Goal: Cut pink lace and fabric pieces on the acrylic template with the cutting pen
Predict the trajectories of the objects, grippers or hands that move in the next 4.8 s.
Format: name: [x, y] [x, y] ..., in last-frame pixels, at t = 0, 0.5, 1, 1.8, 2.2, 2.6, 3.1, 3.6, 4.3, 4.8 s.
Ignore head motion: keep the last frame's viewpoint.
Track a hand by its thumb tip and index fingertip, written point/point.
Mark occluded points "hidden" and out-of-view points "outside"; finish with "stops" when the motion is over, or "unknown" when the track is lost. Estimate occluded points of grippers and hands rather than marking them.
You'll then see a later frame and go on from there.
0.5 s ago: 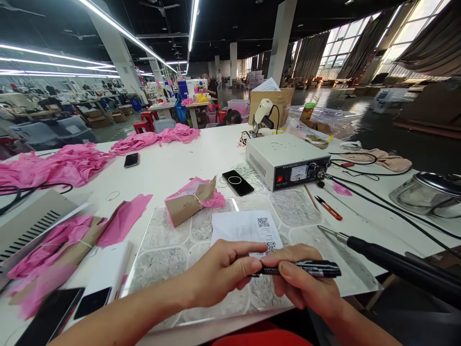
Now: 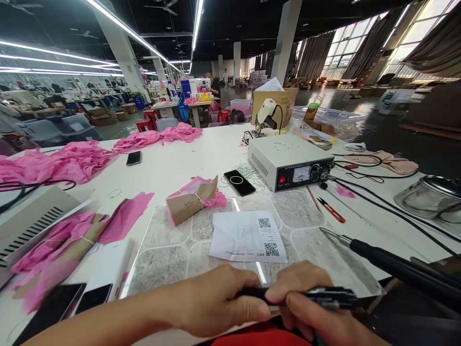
white paper sheet with QR codes: [246, 236] [246, 236] [253, 241] [275, 238] [266, 242] stops
black marker pen: [303, 296] [359, 306] [340, 275] [307, 246] [298, 235] [299, 236] [310, 238] [306, 239] [304, 243] [307, 240]
left hand: [275, 304]/[268, 322] [228, 273]/[223, 290] [263, 237]/[264, 229] [265, 255]/[270, 240] [262, 256]/[257, 250] [275, 253]/[277, 242] [272, 254]/[275, 242] stops
right hand: [288, 293]/[266, 299] [354, 279]/[326, 263] [317, 261]/[311, 248] [297, 245]/[290, 222] [286, 230]/[281, 221] [288, 231]/[283, 223] [295, 229]/[296, 234] [291, 232]/[292, 236] [291, 235]/[292, 241] [294, 230]/[294, 236]

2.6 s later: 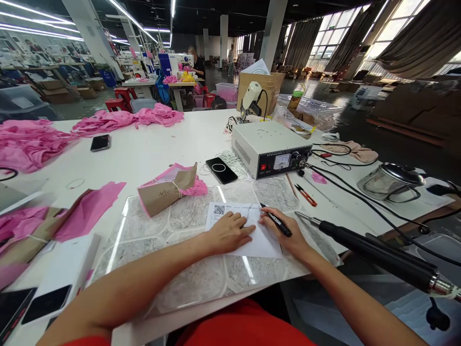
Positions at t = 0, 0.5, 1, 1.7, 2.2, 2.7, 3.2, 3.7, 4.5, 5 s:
black marker pen: [276, 221] [285, 222] [282, 223] [279, 226] [283, 223] [285, 223] [297, 220] [291, 223] [289, 225] [287, 224]
left hand: [252, 238]/[255, 227] [250, 239]/[253, 228] [250, 238]/[253, 230] [250, 237]/[253, 230] [249, 237]/[252, 230] [249, 237]/[252, 230] [249, 234]/[254, 227] [197, 212]/[199, 215] [256, 257]/[266, 240] [255, 255]/[266, 238]
right hand: [265, 217]/[262, 210] [272, 215]/[273, 219] [269, 218]/[269, 221] [268, 220]/[268, 226] [271, 216]/[271, 222] [274, 216]/[274, 223] [288, 212]/[283, 204] [278, 220]/[276, 211] [276, 218]/[281, 223] [274, 219]/[277, 224]

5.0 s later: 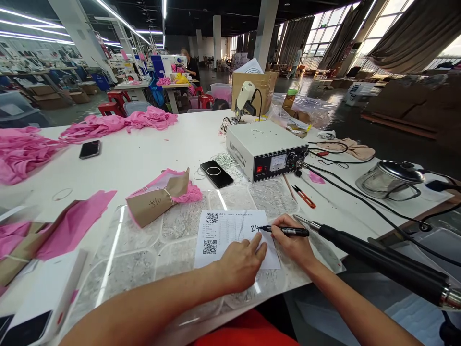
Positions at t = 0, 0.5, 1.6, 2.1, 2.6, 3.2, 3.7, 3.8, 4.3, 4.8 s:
white paper sheet with QR codes: [236, 238] [236, 237] [236, 248] stops
black marker pen: [285, 231] [284, 230] [255, 223] [192, 224] [189, 189] [213, 277] [192, 284] [189, 285] [192, 292] [197, 276]
tied pink fabric bundle in brown paper: [161, 197] [161, 197] [168, 196] [175, 230] [174, 196] [184, 186] stops
pink fabric stack with white paper pattern: [160, 181] [160, 181] [160, 181] [161, 188] [117, 196] [163, 320] [161, 321] stops
left hand: [253, 265]/[264, 246] [252, 265]/[263, 246] [158, 222]/[145, 205] [158, 201]/[147, 192] [109, 196]/[123, 202] [166, 322]/[175, 305] [164, 322]/[175, 302] stops
right hand: [272, 225]/[275, 231] [272, 225]/[276, 232] [242, 226]/[237, 218] [191, 231]/[174, 226] [179, 195]/[174, 183] [196, 275]/[197, 275] [176, 283]/[175, 286] [176, 283]/[175, 288] [179, 287]/[177, 294] [183, 273]/[184, 279]

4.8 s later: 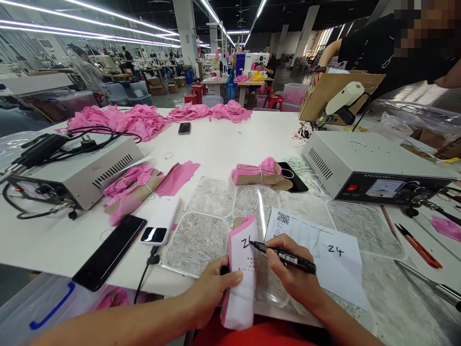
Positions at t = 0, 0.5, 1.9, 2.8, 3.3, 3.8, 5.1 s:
black marker pen: [283, 257] [284, 254] [346, 273] [341, 290] [331, 294] [294, 248] [199, 174]
pink fabric stack with white paper pattern: [241, 272] [240, 272] [207, 186] stops
black smartphone: [294, 177] [294, 177] [294, 177] [294, 177] [294, 177] [294, 177] [311, 163]
left hand: [250, 274]/[246, 264] [250, 273]/[248, 261] [266, 233]/[266, 230] [295, 274]/[300, 266] [285, 288]/[293, 278] [272, 248]/[269, 250] [296, 213]/[297, 216]
right hand: [268, 248]/[267, 253] [272, 247]/[271, 252] [339, 263]/[328, 263] [333, 276]/[322, 282] [323, 280]/[311, 290] [320, 286]/[305, 260] [321, 166]/[317, 168]

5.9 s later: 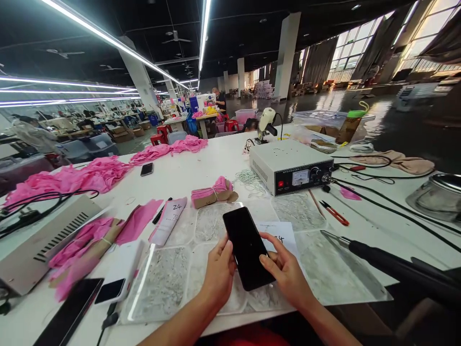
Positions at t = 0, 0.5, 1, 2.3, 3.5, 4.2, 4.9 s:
black smartphone: [248, 248] [250, 249] [247, 257] [244, 258] [217, 279] [207, 311] [232, 282]
left hand: [237, 240]/[238, 228] [236, 240]/[236, 226] [235, 244]/[237, 231] [234, 248]/[236, 234] [209, 262]/[211, 248] [202, 283]/[212, 260] [223, 262]/[228, 243]
right hand: [261, 253]/[257, 235] [268, 252]/[258, 239] [256, 266]/[251, 244] [260, 255]/[248, 252] [274, 275]/[267, 267] [266, 304]/[260, 299] [267, 288]/[257, 270]

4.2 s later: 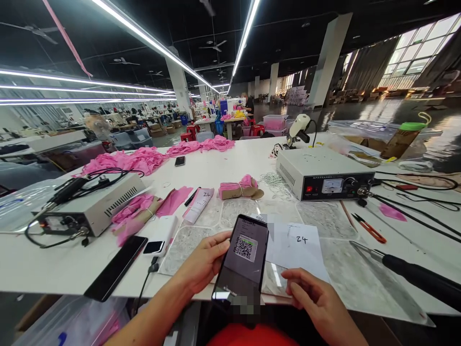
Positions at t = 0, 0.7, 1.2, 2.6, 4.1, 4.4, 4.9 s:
black smartphone: [242, 261] [260, 252] [263, 249] [230, 248] [252, 255] [256, 259] [250, 254]
left hand: [237, 243]/[243, 232] [252, 236]/[255, 225] [253, 235]/[253, 223] [220, 238]/[219, 226] [241, 240]/[244, 229] [245, 244]/[249, 233] [241, 239]/[244, 230]
right hand: [286, 280]/[279, 280] [289, 269]/[279, 255] [276, 268]/[270, 246] [317, 258]/[308, 247] [270, 253]/[262, 235] [257, 245]/[249, 228] [276, 243]/[269, 228]

